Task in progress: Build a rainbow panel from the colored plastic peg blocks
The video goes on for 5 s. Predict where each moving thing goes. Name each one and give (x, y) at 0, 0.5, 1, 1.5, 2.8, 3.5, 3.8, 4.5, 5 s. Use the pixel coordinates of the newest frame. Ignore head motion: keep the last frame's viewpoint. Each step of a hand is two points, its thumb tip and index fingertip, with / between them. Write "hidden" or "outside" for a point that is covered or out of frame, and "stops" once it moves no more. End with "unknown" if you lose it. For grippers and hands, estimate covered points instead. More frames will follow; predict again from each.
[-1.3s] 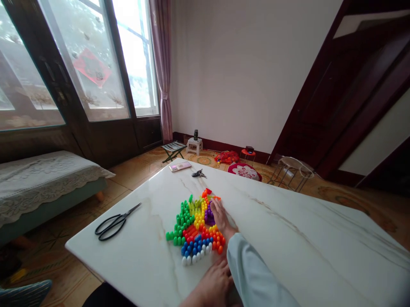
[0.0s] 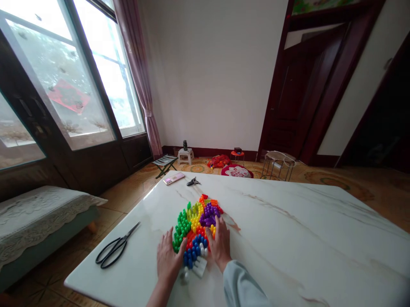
pile of colored plastic peg blocks: (197, 229) (200, 222) (209, 219) (215, 230) (225, 236) (224, 235) (227, 237) stops
left hand: (183, 239)/(172, 228) (206, 230)/(203, 222) (232, 219)/(234, 213) unknown
right hand: (206, 229)/(212, 217) (212, 231)/(210, 220) (236, 221)/(235, 213) (232, 206)/(234, 204) (253, 245)/(258, 229) stops

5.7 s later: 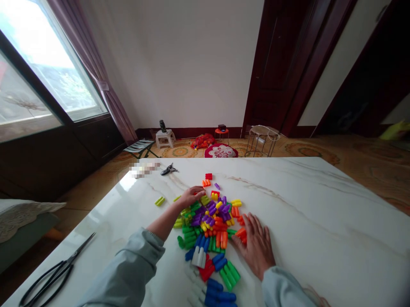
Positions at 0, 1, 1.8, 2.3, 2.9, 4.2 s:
small lime green single peg: (177, 199) (177, 199) (177, 199) (177, 199) (177, 199) (179, 187)
left hand: (205, 191)/(206, 191) (201, 230)/(203, 206) (201, 258)/(194, 227) (202, 260)/(196, 227) (202, 256)/(192, 222) (184, 187)/(179, 180)
right hand: (236, 234)/(244, 216) (235, 231)/(243, 215) (224, 198)/(223, 191) (197, 181)/(201, 182) (188, 217)/(194, 224) (250, 224)/(255, 209)

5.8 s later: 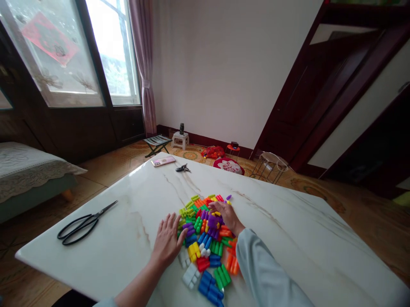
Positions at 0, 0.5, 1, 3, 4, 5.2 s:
white peg block: (191, 276) (191, 276) (191, 276) (197, 271) (206, 232) (206, 232)
left hand: (185, 229)/(181, 217) (186, 230)/(181, 216) (185, 227)/(181, 215) (204, 273)/(200, 266) (198, 283)/(203, 244) (196, 283)/(203, 244)
right hand: (217, 201)/(209, 203) (221, 189)/(217, 198) outside/(244, 282) (201, 267)/(202, 271) (228, 231)/(235, 221) (236, 221)/(237, 216)

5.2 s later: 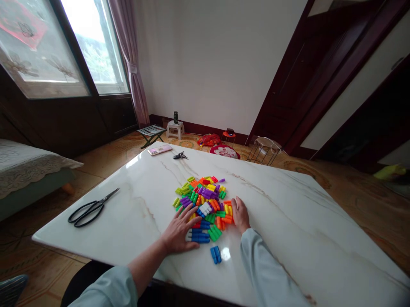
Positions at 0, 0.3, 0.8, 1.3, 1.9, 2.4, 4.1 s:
orange peg block: hidden hidden hidden hidden hidden (228, 211) (235, 217)
left hand: (199, 248)/(203, 218) (199, 246)/(202, 218) (199, 245)/(202, 217) (198, 240)/(201, 216) (185, 210)/(178, 201) (187, 211)/(179, 202) (206, 197)/(207, 197)
right hand: (231, 198)/(233, 195) (236, 221)/(241, 208) (234, 240)/(243, 224) (237, 241)/(243, 226) (221, 215)/(223, 204) (225, 212)/(225, 207) (241, 211)/(234, 216)

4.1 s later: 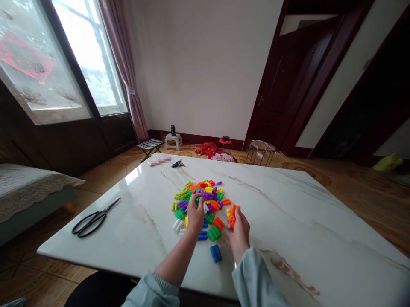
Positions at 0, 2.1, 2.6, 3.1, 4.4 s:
left hand: (203, 198)/(204, 198) (46, 297)/outside outside (147, 270)/(159, 267) (242, 283)/(249, 289)

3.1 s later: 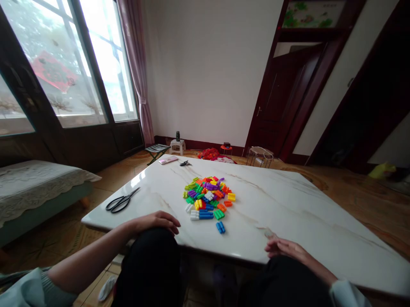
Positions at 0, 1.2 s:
left hand: (174, 223)/(180, 226) (241, 246)/(247, 252)

